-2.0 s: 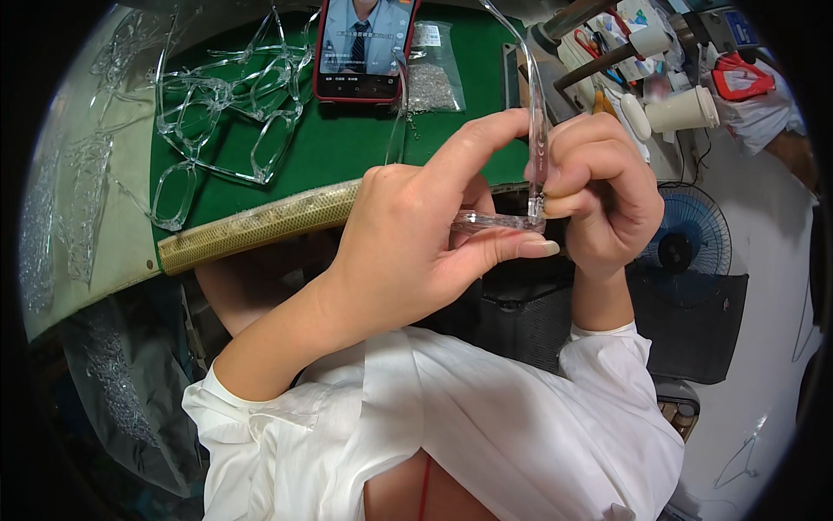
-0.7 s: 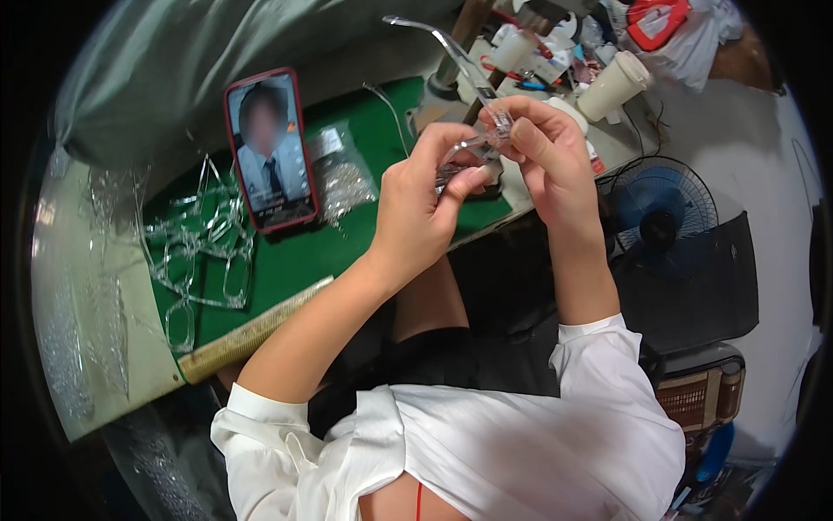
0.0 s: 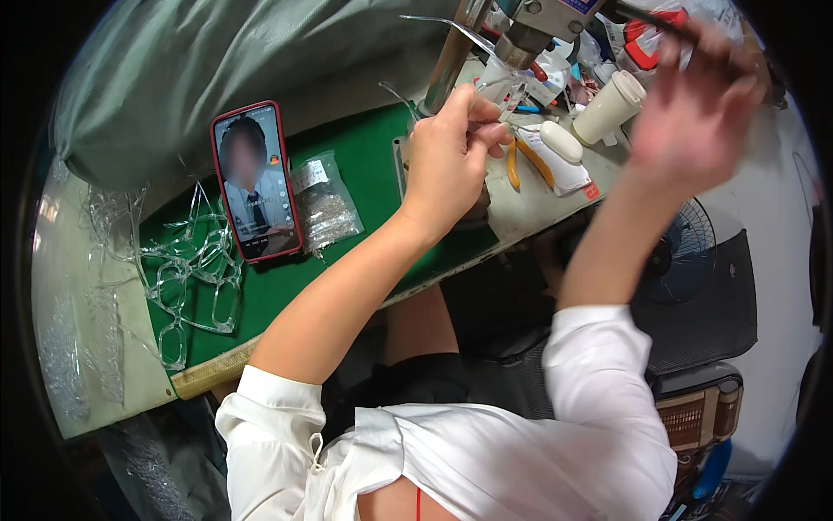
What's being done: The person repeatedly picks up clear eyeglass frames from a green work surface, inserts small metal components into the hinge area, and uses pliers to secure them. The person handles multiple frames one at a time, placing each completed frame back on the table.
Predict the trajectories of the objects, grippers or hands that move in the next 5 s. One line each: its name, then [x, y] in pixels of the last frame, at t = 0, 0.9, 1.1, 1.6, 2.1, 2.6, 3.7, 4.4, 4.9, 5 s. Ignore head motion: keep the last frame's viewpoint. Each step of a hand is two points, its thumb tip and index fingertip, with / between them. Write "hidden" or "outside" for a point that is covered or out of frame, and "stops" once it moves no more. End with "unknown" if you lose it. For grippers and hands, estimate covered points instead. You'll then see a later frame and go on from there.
clear eyeglass frame: [495, 102] [150, 434] [174, 420] [206, 410] [212, 404] [213, 400] [246, 407] [358, 360] [372, 349] [372, 348]
tiny metal screw: hidden hidden [333, 273] [354, 272] [352, 265] [353, 277] [358, 274] [382, 332] [374, 330] [376, 329]
left hand: [487, 125]/[481, 121] [93, 399]/[68, 371] [120, 419]/[119, 350] [191, 432]/[153, 304] [201, 425]/[161, 296] [205, 421]/[166, 291] [236, 438]/[201, 289] [393, 383]/[335, 267] [407, 361]/[360, 265] [405, 361]/[361, 265]
right hand: [733, 81]/[725, 50] [370, 259]/[327, 259] [388, 269]/[344, 271] [366, 267]/[362, 261] [356, 258]/[361, 251] [365, 270]/[362, 265] [360, 269]/[369, 262] [359, 326]/[375, 298] [367, 338]/[375, 308] [369, 335]/[377, 308]

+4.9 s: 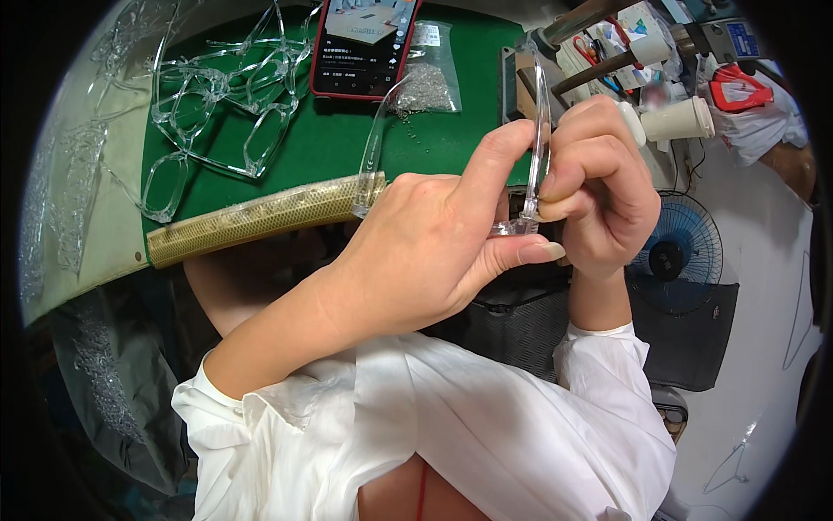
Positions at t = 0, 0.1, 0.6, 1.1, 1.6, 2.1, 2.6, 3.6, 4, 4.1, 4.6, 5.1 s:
clear eyeglass frame: [510, 225] [510, 224] [513, 220] [512, 218] [518, 213] [512, 212] [512, 215] [544, 158] [548, 146] [563, 127] [612, 94] [637, 76]
tiny metal screw: [539, 201] [539, 199] [542, 194] [543, 190] [552, 183] [546, 197] hidden hidden hidden hidden hidden hidden
left hand: [545, 252]/[518, 130] [543, 252]/[517, 131] [539, 243]/[520, 123] [543, 240]/[522, 122] [560, 243]/[527, 125] [564, 244]/[522, 125] [547, 244]/[517, 115] [598, 177]/[548, 79] [596, 160]/[547, 61] [599, 150]/[559, 57] [593, 114]/[576, 101] [625, 94]/[602, 87]
right hand: [530, 206]/[546, 176] [530, 204]/[547, 177] [531, 197]/[547, 170] [538, 187]/[550, 165] [554, 184]/[554, 161] [542, 194]/[552, 171] [537, 191]/[567, 160] [566, 174]/[567, 129] [599, 160]/[575, 117] [610, 143]/[574, 112] [654, 89]/[630, 71] [687, 73]/[680, 64]

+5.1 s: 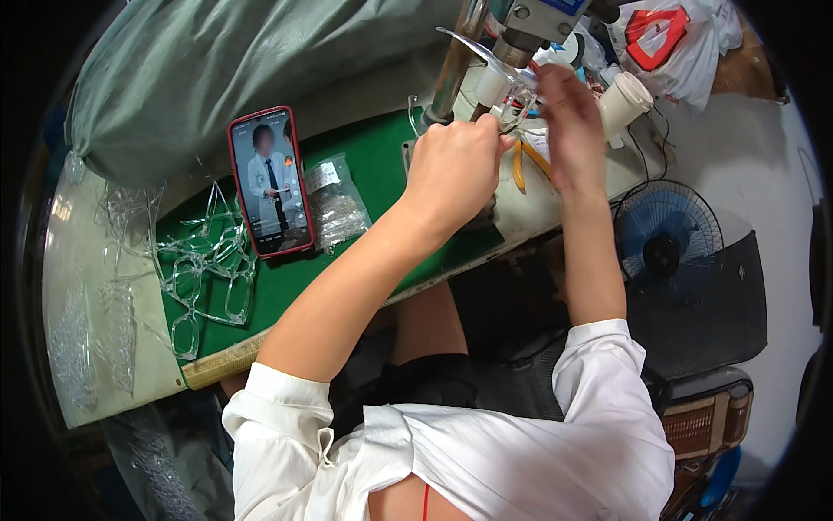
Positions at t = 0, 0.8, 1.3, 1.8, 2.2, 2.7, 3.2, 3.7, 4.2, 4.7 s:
clear eyeglass frame: [510, 111] [415, 188] [127, 415] [134, 427] [136, 405] [132, 375] [136, 369] hidden hidden hidden
stack of clear eyeglass frames: [120, 332] [120, 332] [120, 332] [120, 332] [120, 332] [120, 332] [126, 340] [114, 327] [71, 291] hidden
left hand: [506, 137]/[482, 144] [419, 226]/[416, 210] [119, 421]/[122, 405] [123, 436]/[129, 420] [126, 408]/[135, 394] [133, 378]/[121, 372] [128, 364]/[114, 358] [132, 370]/[118, 334] [53, 306]/[58, 289] [95, 212]/[86, 202]
right hand: [558, 70]/[550, 64] [596, 85]/[610, 47] [411, 213]/[405, 202] [406, 215]/[401, 210] [405, 218]/[402, 211] [401, 222]/[396, 215] [400, 223]/[398, 216] [411, 226]/[407, 219] [420, 229]/[418, 224] [413, 229]/[409, 225]

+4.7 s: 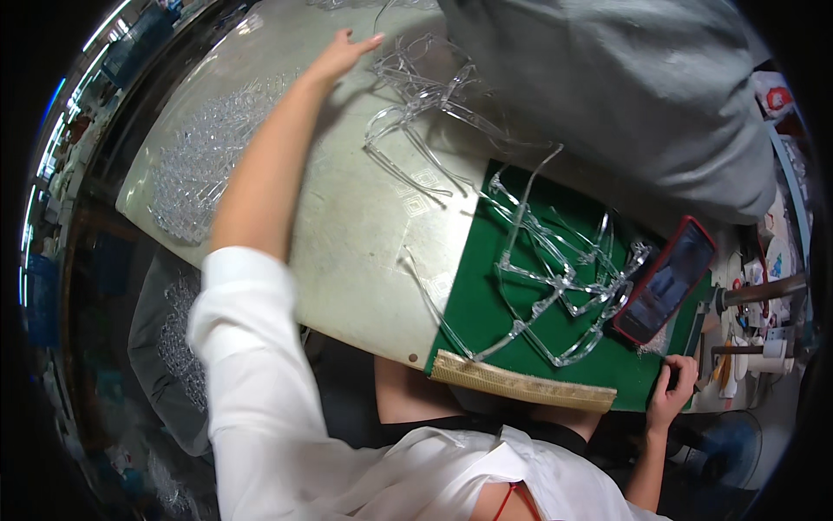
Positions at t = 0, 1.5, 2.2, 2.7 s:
tangled bunch of clear eyeglass frames: [423, 102] [458, 214] [607, 360] [607, 360]
clear eyeglass frame: hidden [524, 215] [733, 260] [631, 446]
left hand: [367, 54]/[353, 34] [503, 214]/[531, 193] [716, 291]/[722, 265] [693, 418]/[687, 355]
right hand: [668, 366]/[671, 363] [665, 369]/[668, 366] [605, 446]/[644, 440] [644, 396]/[664, 368]

